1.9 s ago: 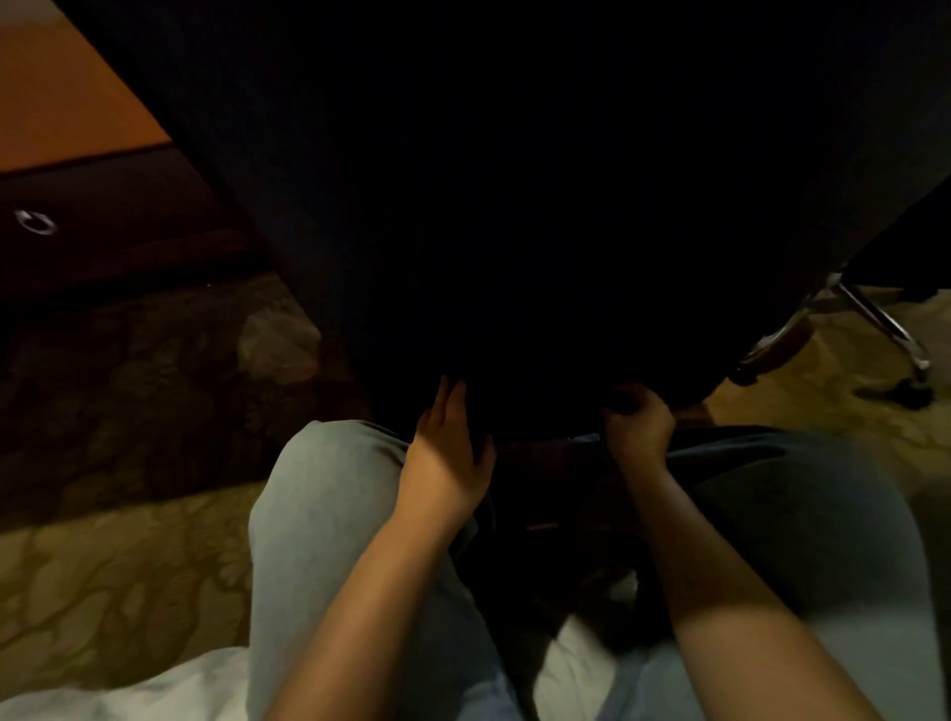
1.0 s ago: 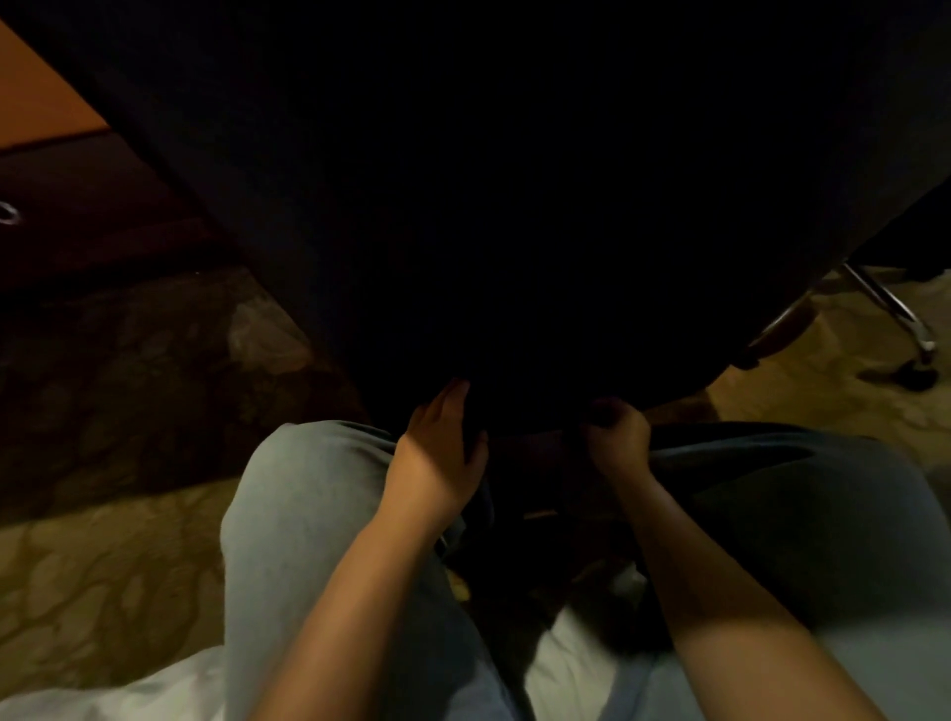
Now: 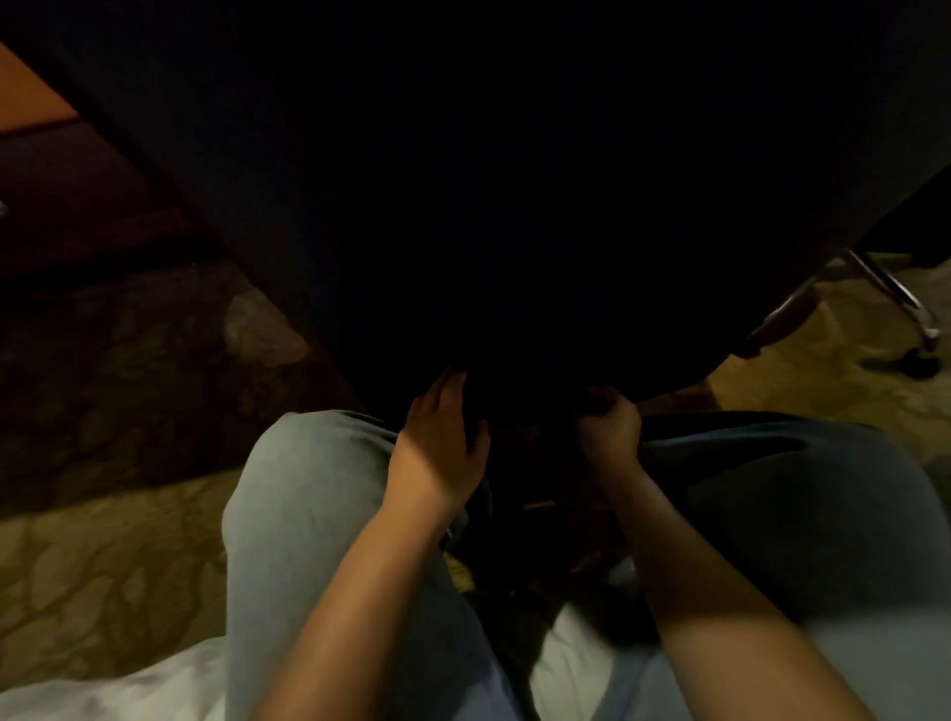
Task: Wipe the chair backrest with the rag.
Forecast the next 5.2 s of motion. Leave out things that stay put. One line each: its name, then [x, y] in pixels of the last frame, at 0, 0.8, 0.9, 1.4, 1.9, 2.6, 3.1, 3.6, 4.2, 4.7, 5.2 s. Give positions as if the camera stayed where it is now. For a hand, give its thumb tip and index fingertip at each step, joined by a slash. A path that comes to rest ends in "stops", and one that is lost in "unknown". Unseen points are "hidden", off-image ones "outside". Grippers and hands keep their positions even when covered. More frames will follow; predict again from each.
black swivel chair with pink piping: [505, 201] [505, 207] [510, 209] [523, 245] [522, 240] [507, 214] [503, 194] [507, 188] [506, 182] [519, 182] [522, 185]
dark green rag: [594, 401] [592, 403] [599, 401] [636, 371] [600, 385] [558, 414] [704, 364] [611, 396] [667, 415] [737, 403] [616, 420]
left hand: [481, 418]/[459, 365] [486, 417]/[465, 362] [486, 418]/[464, 364] [495, 429]/[473, 372] [496, 426]/[474, 369] [463, 418]/[442, 368] [436, 407]/[406, 366] [466, 413]/[428, 357] [507, 424]/[474, 363] [511, 437]/[483, 375] [491, 438]/[468, 378]
right hand: [578, 416]/[581, 399] [575, 419]/[582, 403] [578, 413]/[587, 396] [613, 370]/[628, 348] [584, 386]/[594, 369] [541, 422]/[551, 403] [678, 357]/[701, 341] [591, 398]/[601, 380] [649, 420]/[662, 403] [720, 411]/[741, 397] [595, 425]/[607, 413]

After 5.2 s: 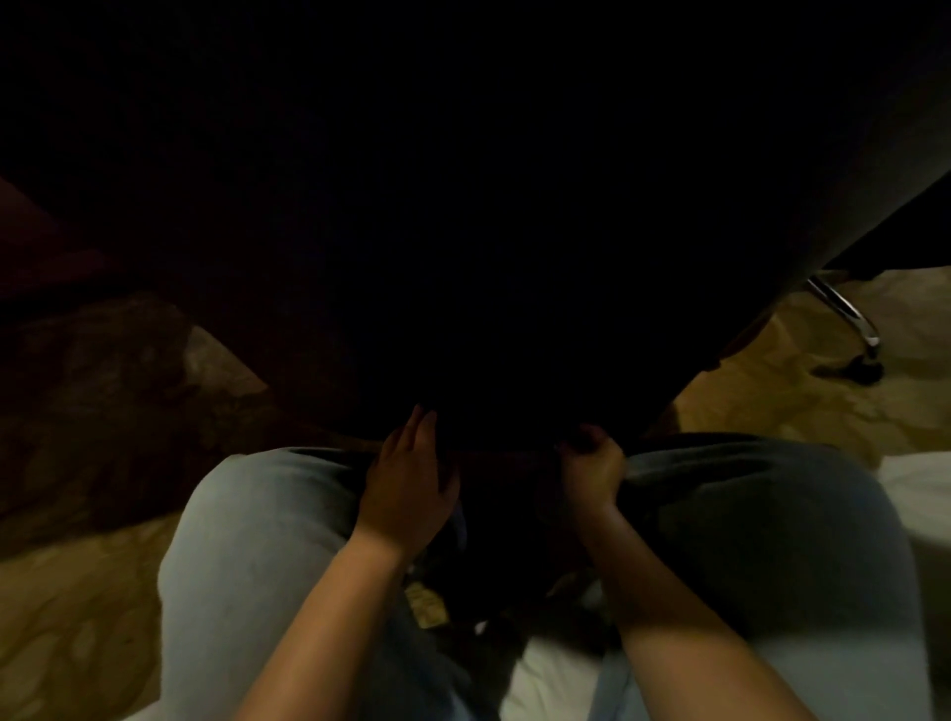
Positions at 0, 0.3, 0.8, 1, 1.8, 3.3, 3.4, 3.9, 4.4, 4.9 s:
black swivel chair with pink piping: [475, 216] [477, 222] [467, 226] [469, 223] [461, 221] [456, 217] [456, 218] [458, 230] [456, 241] [454, 250]
dark green rag: [581, 440] [646, 442] [561, 447] [583, 443] [529, 441] [582, 430] [565, 435] [621, 418] [527, 446] [586, 423]
left hand: [455, 467]/[430, 406] [457, 466]/[430, 413] [458, 464]/[433, 407] [461, 463]/[438, 405] [399, 475]/[372, 420] [274, 366]/[228, 336] [292, 372]/[236, 336] [329, 395]/[287, 366] [350, 403]/[315, 371] [353, 401]/[316, 369]
right hand: [560, 446]/[572, 434] [626, 441]/[640, 430] [561, 454]/[553, 444] [566, 449]/[577, 436] [510, 443]/[526, 430] [568, 426]/[577, 419] [546, 439]/[559, 426] [603, 419]/[610, 407] [509, 457]/[514, 443] [569, 422]/[575, 412]

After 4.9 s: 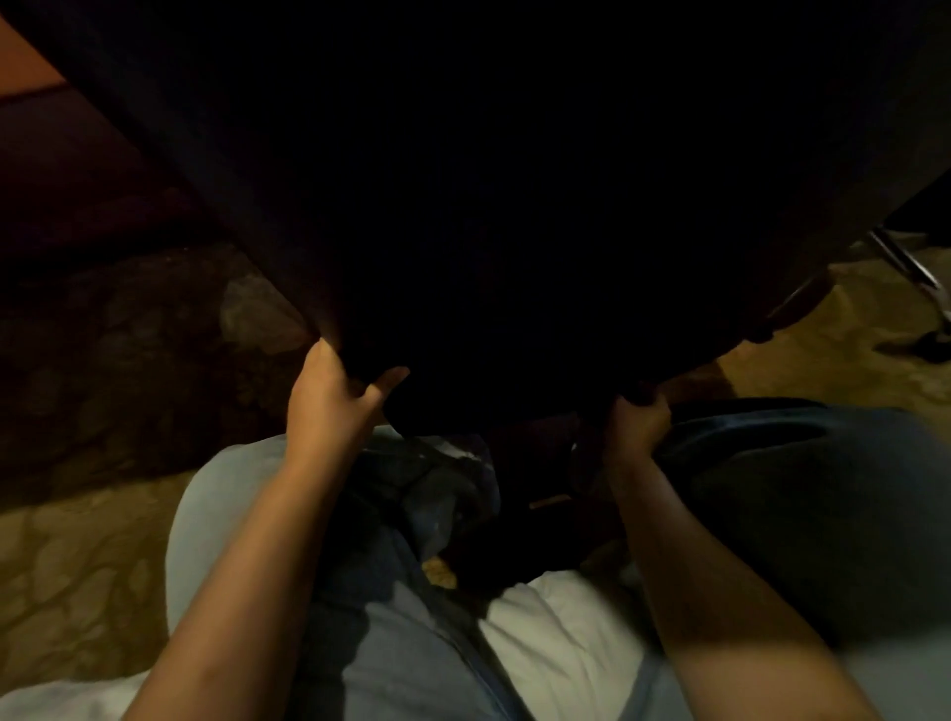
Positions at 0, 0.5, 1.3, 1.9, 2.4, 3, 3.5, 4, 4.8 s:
black swivel chair with pink piping: [513, 201] [514, 203] [508, 203] [505, 216] [503, 218] [506, 216] [533, 202] [560, 203] [551, 210]
dark green rag: [637, 395] [586, 411] [538, 423] [571, 418] [593, 419] [508, 434] [594, 416] [535, 436] [481, 453]
left hand: [402, 365]/[361, 330] [399, 368]/[360, 339] [373, 377]/[348, 359] [372, 371]/[346, 360] [372, 369]/[346, 362] [377, 371]/[354, 367] [403, 384]/[374, 381] [433, 391]/[400, 395] [435, 390]/[406, 388]
right hand: [619, 394]/[626, 384] [571, 421]/[574, 407] [516, 434]/[523, 423] [557, 420]/[568, 404] [570, 423]/[577, 414] [479, 440]/[495, 431] [568, 422]/[575, 408] [512, 448]/[515, 436] [466, 464]/[475, 449]

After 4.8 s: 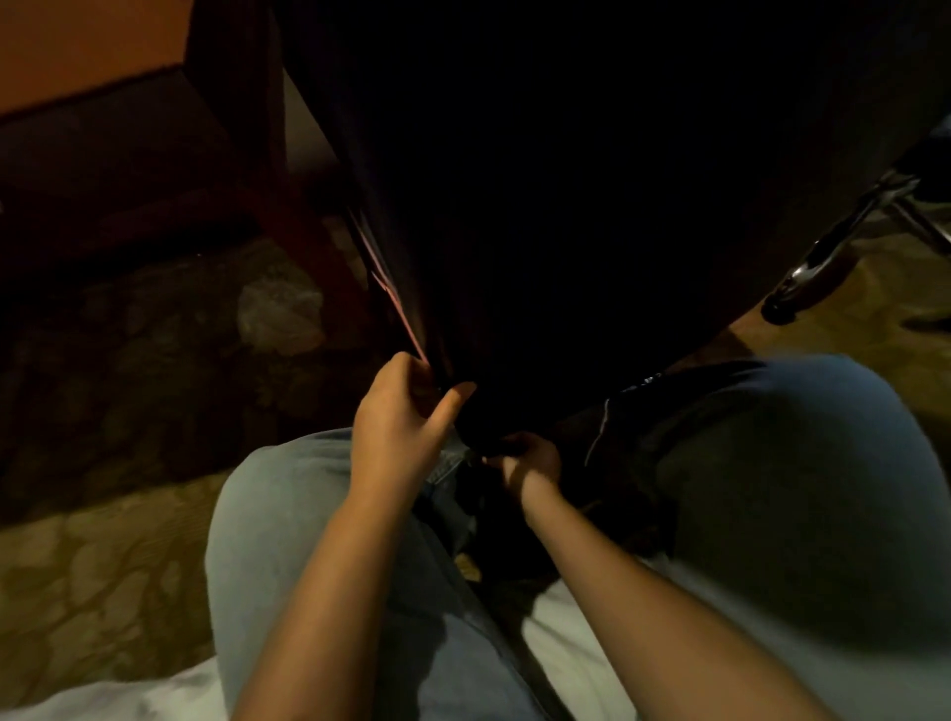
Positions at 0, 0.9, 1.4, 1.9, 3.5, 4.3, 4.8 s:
black swivel chair with pink piping: [580, 193] [533, 190] [526, 192] [529, 193] [557, 140] [719, 166] [708, 196]
dark green rag: [507, 446] [548, 420] [622, 413] [615, 406] [621, 385] hidden hidden
left hand: [466, 382]/[436, 382] [420, 368]/[374, 357] [410, 363]/[379, 354] [467, 362]/[407, 333] [504, 373]/[440, 321] unknown
right hand: [493, 457]/[500, 442] [523, 432]/[524, 420] [602, 416]/[618, 403] [622, 405]/[605, 400] [598, 386]/[614, 370] unknown

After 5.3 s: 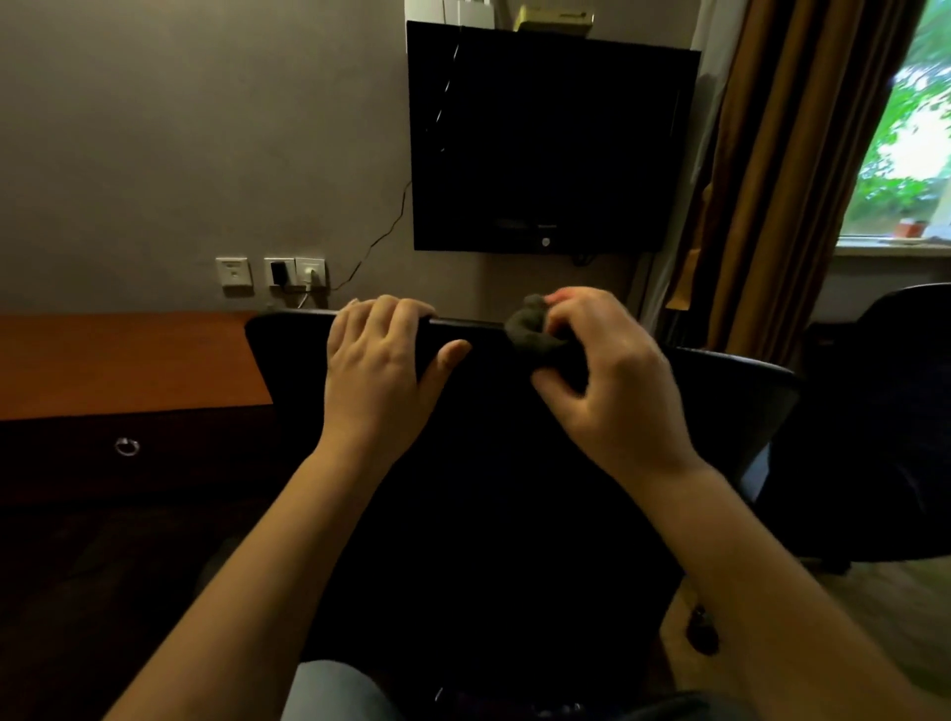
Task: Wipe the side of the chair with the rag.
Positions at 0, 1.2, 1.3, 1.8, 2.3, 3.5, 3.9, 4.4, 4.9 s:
black swivel chair with pink piping: [498, 513] [462, 525] [459, 527] [455, 532] [457, 537] [532, 540] [500, 542] [477, 495] [454, 457]
dark green rag: [541, 333] [634, 413] [630, 422] [642, 442] [639, 443] [650, 416] [624, 422] [503, 366] [417, 339]
left hand: [457, 331]/[422, 318] [508, 339]/[482, 370] [492, 341]/[470, 374] [484, 336]/[459, 373] [484, 343]/[462, 376] [412, 341]/[431, 393] [365, 332]/[378, 294] [376, 296]/[349, 266] [391, 270]/[372, 261]
right hand: [532, 366]/[545, 328] [625, 387]/[652, 387] [618, 399]/[647, 399] [637, 413]/[661, 411] [631, 412]/[656, 408] [643, 382]/[662, 376] [615, 391]/[634, 380] [511, 352]/[500, 331] [408, 358]/[398, 329]

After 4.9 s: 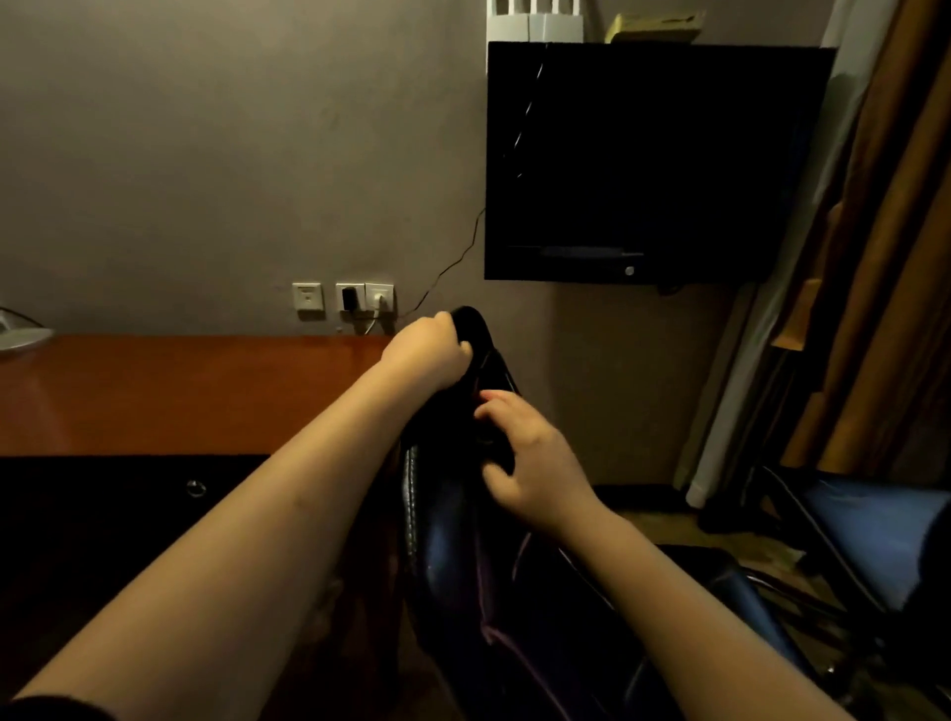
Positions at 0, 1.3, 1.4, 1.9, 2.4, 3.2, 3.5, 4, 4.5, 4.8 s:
black swivel chair with pink piping: [528, 572] [494, 565] [497, 562] [500, 553] [506, 597] [509, 565] [507, 563] [521, 608] [518, 636] [522, 605]
dark green rag: [492, 439] [477, 452] [480, 444] [493, 411] [478, 522] [493, 413] [492, 398] [495, 505] [489, 538] [493, 480]
right hand: [480, 464]/[469, 423] [470, 471]/[459, 456] [467, 451]/[461, 440] [479, 420]/[470, 415] [467, 571]/[448, 545] [472, 419]/[468, 400] [474, 398]/[473, 381] [467, 513]/[463, 491] [468, 558]/[459, 533] [468, 484]/[463, 467]

